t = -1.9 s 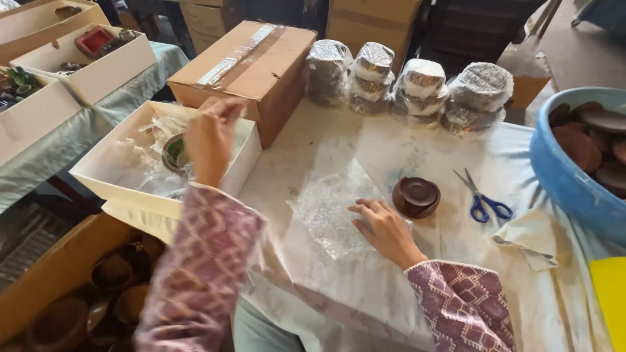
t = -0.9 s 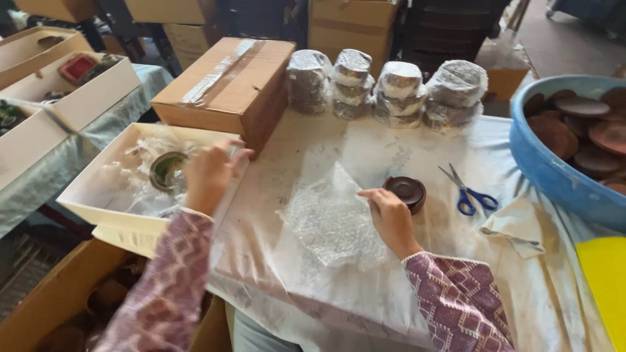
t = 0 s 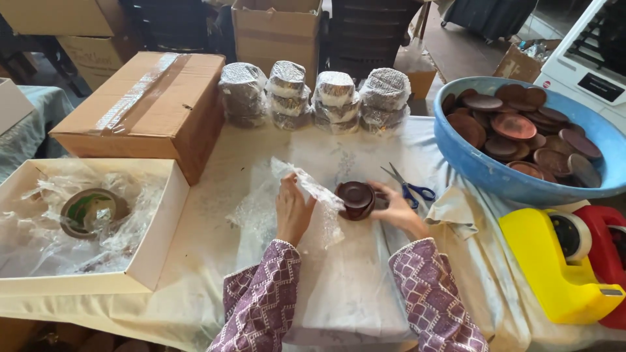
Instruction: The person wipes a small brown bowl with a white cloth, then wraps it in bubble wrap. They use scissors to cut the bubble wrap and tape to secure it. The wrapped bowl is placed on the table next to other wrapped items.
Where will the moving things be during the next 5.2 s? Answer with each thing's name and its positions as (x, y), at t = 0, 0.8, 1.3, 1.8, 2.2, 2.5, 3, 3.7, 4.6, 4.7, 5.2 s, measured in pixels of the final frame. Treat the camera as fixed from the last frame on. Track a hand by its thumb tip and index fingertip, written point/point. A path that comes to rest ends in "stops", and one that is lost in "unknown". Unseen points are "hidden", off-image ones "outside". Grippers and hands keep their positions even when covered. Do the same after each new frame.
small brown lidded bowl: (356, 199) (374, 183) (338, 207) (358, 196) (356, 205) (351, 201) (333, 186) (354, 210) (346, 208) stops
clear bubble wrap sheet: (291, 203) (314, 201) (330, 221) (330, 221) (330, 221) (330, 221) (337, 224) stops
left hand: (314, 195)/(296, 177) (338, 216)/(333, 194) (368, 248)/(366, 211) (349, 217)/(336, 181) (342, 214)/(353, 193) (344, 212)/(343, 191) (344, 199)/(324, 189) (356, 209)/(339, 197) (347, 201)/(323, 196) (347, 201)/(324, 196) (347, 203)/(329, 197)
right hand: (367, 217)/(369, 181) (359, 197)/(379, 167) (337, 228)/(337, 189) (347, 216)/(356, 180) (343, 227)/(349, 188) (367, 200)/(360, 178) (362, 213)/(357, 203) (369, 190)/(359, 192) (356, 198)/(357, 197) (356, 199)/(359, 198) (355, 201)/(365, 200)

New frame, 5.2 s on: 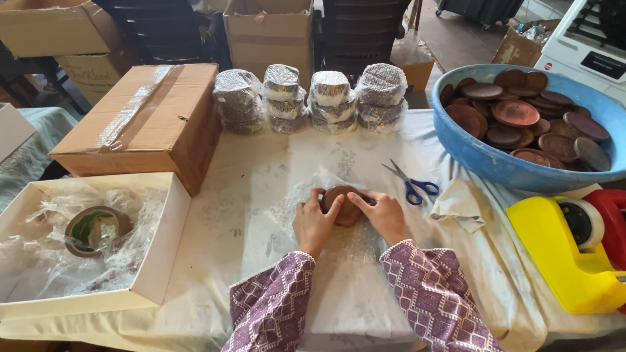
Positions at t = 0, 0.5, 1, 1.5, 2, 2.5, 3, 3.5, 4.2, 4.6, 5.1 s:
clear bubble wrap sheet: (333, 217) (333, 217) (343, 214) (341, 215) (335, 215) (330, 213) (329, 212) (333, 211) (350, 215) (348, 213) (350, 209)
left hand: (342, 198)/(325, 194) (330, 191)/(322, 194) (313, 186)/(311, 184) (304, 204)/(285, 184) (285, 207)/(256, 188) (285, 199)/(257, 181) (297, 187)/(271, 169) (305, 184)/(283, 169) (346, 197)/(341, 180) (356, 204)/(346, 179) (367, 211)/(353, 181)
right hand: (350, 196)/(361, 194) (363, 191)/(362, 190) (375, 184)/(380, 172) (372, 184)/(377, 187) (377, 201)/(391, 207) (351, 194)/(359, 199) (340, 208)/(351, 205) (336, 214)/(343, 194) (361, 188)/(353, 174) (353, 191)/(353, 177) (357, 192)/(362, 188)

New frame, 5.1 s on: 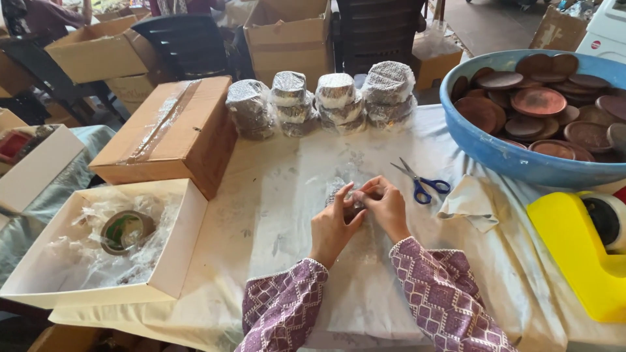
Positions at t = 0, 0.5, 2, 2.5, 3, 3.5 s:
left hand: (365, 212)/(349, 183) (359, 212)/(345, 193) (350, 207)/(347, 195) (341, 199)/(341, 192) (347, 204)/(346, 191) (350, 206)/(348, 192)
right hand: (358, 193)/(363, 190) (363, 190)/(367, 185) (367, 194)/(372, 189) (359, 204)/(352, 198) (357, 205)/(352, 199) (361, 201)/(360, 194)

